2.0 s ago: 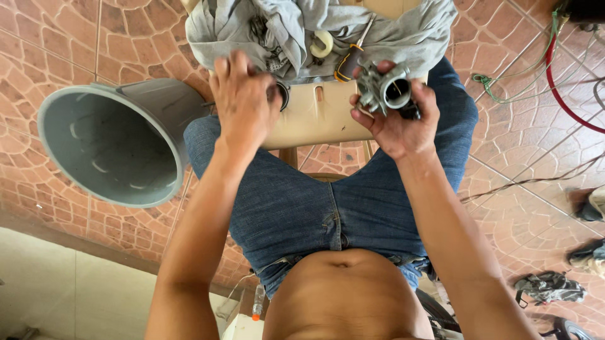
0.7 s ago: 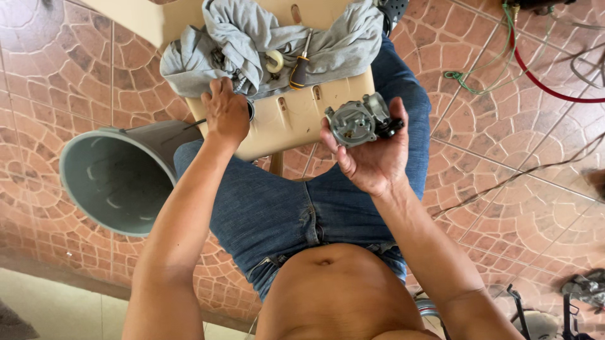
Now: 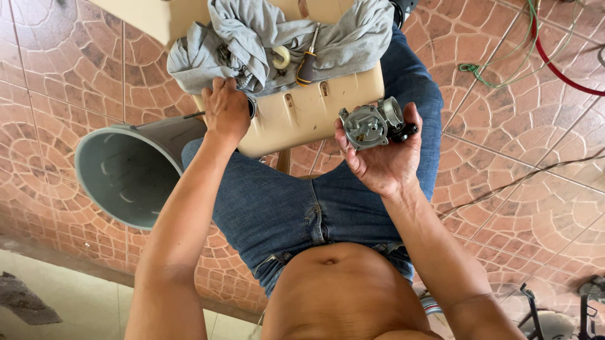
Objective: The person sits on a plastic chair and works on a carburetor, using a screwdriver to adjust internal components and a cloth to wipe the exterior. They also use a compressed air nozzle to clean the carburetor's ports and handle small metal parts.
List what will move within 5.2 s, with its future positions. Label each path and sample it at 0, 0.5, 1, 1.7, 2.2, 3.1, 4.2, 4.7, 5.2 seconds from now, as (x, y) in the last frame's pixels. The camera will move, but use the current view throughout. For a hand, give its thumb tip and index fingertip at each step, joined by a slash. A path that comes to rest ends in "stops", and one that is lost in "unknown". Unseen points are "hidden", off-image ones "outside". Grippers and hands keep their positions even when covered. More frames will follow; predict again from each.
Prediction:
metal carburetor body: (374, 125) (378, 125) (379, 124) (370, 133) (348, 192) (334, 228) (335, 232) stops
small metal float needle valve: hidden hidden hidden hidden hidden hidden (315, 264) (299, 270) (316, 272)
left hand: (240, 103)/(241, 106) (243, 105)/(245, 114) (239, 107)/(241, 121) (243, 116)/(236, 112) (316, 255)/(312, 244) (316, 262)/(314, 270) (311, 265)/(304, 265) (300, 276)/(292, 264) (314, 275)/(308, 270)
right hand: (416, 108)/(360, 107) (420, 105)/(363, 102) (422, 108)/(360, 106) (405, 114)/(348, 114) (394, 180)/(336, 171) (381, 221)/(337, 206) (381, 227)/(338, 208) (385, 231)/(337, 211) (385, 232)/(334, 209)

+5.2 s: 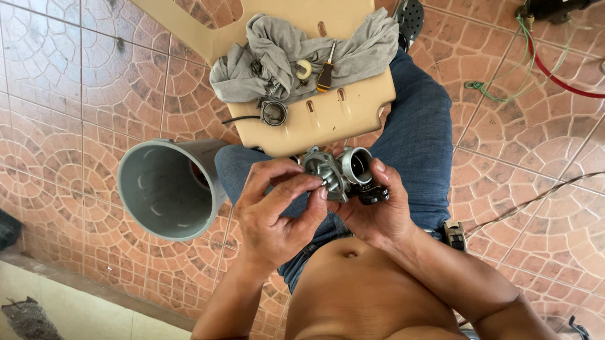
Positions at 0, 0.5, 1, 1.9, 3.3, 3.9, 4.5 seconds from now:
metal carburetor body: (340, 174) (341, 168) (343, 181) (372, 147) (348, 145) (340, 140) (336, 150)
cream plastic carburetor float: (303, 69) (303, 69) (303, 69) (303, 66) (256, 130) (313, 173) (310, 174)
left hand: (322, 188)/(317, 177) (332, 191)/(324, 172) (353, 197)/(325, 157) (310, 69)/(296, 52) (249, 137)/(249, 112) (306, 178)/(302, 151) (299, 177)/(296, 148)
right hand: (381, 162)/(339, 153) (376, 152)/(339, 149) (368, 152)/(338, 161) (376, 162)/(379, 119) (361, 154)/(361, 117) (347, 164)/(357, 118) (339, 174)/(357, 125)

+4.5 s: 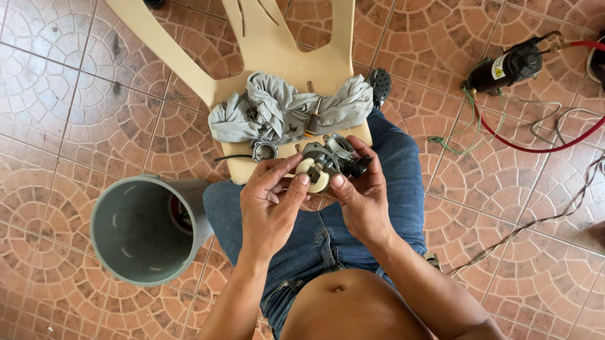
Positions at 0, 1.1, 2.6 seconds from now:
metal carburetor body: (334, 160) (331, 161) (337, 177)
cream plastic carburetor float: (313, 176) (314, 170) (335, 198)
left hand: (304, 177)/(301, 155) (321, 190)/(301, 151) (341, 215)/(332, 181)
right hand: (336, 179)/(350, 141) (327, 187)/(350, 143) (351, 186)/(336, 152)

